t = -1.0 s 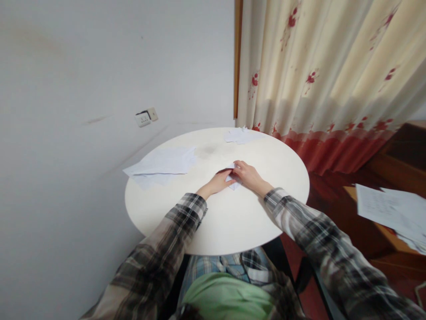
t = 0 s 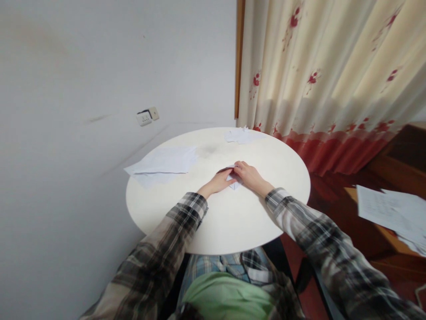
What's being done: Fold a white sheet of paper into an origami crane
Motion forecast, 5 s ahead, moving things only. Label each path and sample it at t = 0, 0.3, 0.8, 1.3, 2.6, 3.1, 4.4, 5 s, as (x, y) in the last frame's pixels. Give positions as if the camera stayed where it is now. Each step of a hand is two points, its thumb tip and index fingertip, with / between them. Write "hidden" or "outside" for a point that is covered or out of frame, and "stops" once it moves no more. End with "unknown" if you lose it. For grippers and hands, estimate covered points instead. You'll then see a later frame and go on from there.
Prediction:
left hand: (236, 180)/(238, 171) (235, 177)/(238, 171) (235, 177)/(237, 171) (236, 177)/(237, 171) (240, 189)/(239, 173) (237, 183)/(237, 175) (237, 177)/(236, 175) (236, 171)/(235, 172)
right hand: (236, 175)/(235, 174) (236, 175)/(234, 174) (236, 175)/(235, 175) (236, 175)/(234, 174) (235, 176)/(234, 175) (236, 176)/(234, 174) (235, 177)/(236, 164) (231, 178)/(231, 166)

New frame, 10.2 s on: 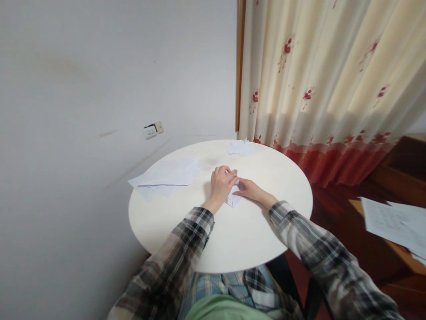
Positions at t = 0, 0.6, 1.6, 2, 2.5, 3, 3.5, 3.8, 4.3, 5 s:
left hand: (237, 178)/(236, 177) (239, 179)/(239, 179) (238, 178)/(239, 178) (239, 178)/(239, 178) (235, 174)/(235, 175) (230, 172)/(230, 174) (237, 182)/(233, 176) (236, 186)/(235, 177) (234, 176)/(233, 176) (233, 176)/(234, 176)
right hand: (233, 194)/(232, 183) (233, 196)/(231, 185) (233, 197)/(231, 186) (233, 197)/(230, 185) (233, 197)/(230, 188) (234, 197)/(236, 194) (233, 195)/(235, 191) (233, 195)/(238, 193) (232, 194)/(241, 192) (233, 189)/(243, 193)

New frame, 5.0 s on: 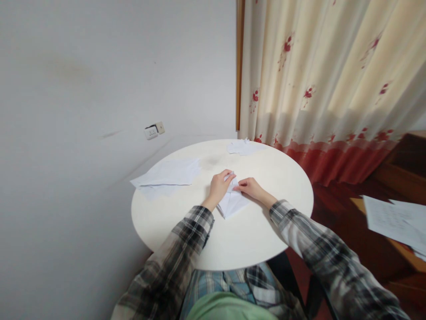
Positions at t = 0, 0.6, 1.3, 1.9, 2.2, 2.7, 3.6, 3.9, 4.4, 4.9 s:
folded white origami paper: (230, 198) (231, 197) (231, 197) (231, 197) (231, 197) (231, 197) (233, 193) (235, 186) (235, 190) (235, 192)
left hand: (234, 175)/(235, 175) (237, 181)/(234, 176) (234, 173)/(235, 174) (233, 172)/(235, 173) (233, 172)/(235, 175) (237, 181)/(235, 179) (233, 178)/(232, 173) (229, 181)/(228, 174) (229, 185)/(229, 184) (230, 185)/(231, 184)
right hand: (234, 188)/(244, 192) (234, 189)/(242, 193) (234, 188)/(244, 192) (234, 188)/(245, 192) (234, 188)/(244, 192) (234, 187)/(240, 193) (241, 188)/(234, 181) (245, 184)/(238, 178) (242, 186)/(239, 184) (240, 186)/(243, 187)

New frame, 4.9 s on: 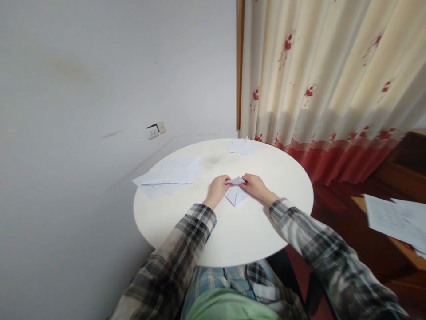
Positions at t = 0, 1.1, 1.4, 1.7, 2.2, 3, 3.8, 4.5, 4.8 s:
left hand: (230, 184)/(232, 183) (231, 182)/(232, 181) (230, 181)/(231, 180) (227, 180)/(230, 179) (229, 182)/(231, 181) (235, 186)/(240, 188) (236, 190)/(241, 181) stops

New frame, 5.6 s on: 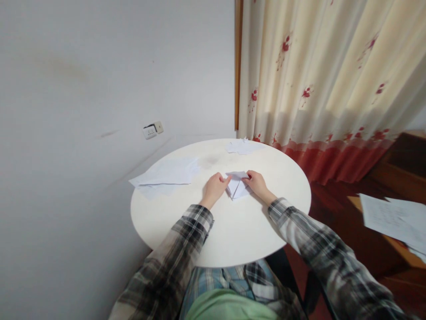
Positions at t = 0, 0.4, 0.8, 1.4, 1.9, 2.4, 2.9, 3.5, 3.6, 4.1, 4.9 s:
left hand: (230, 177)/(224, 182) (233, 187)/(229, 188) (238, 191)/(231, 189) (232, 187)/(226, 186) (229, 182)/(225, 183) (230, 180)/(227, 189) (231, 178)/(233, 187) (233, 185)/(233, 186) (234, 187)/(233, 188) (236, 195)/(231, 191) (238, 201)/(231, 194)
right hand: (244, 178)/(245, 180) (244, 179)/(244, 180) (244, 179)/(244, 179) (238, 179)/(241, 181) (238, 184)/(232, 184) (237, 186)/(234, 189) (232, 186)/(236, 191) (236, 189)/(238, 191) stops

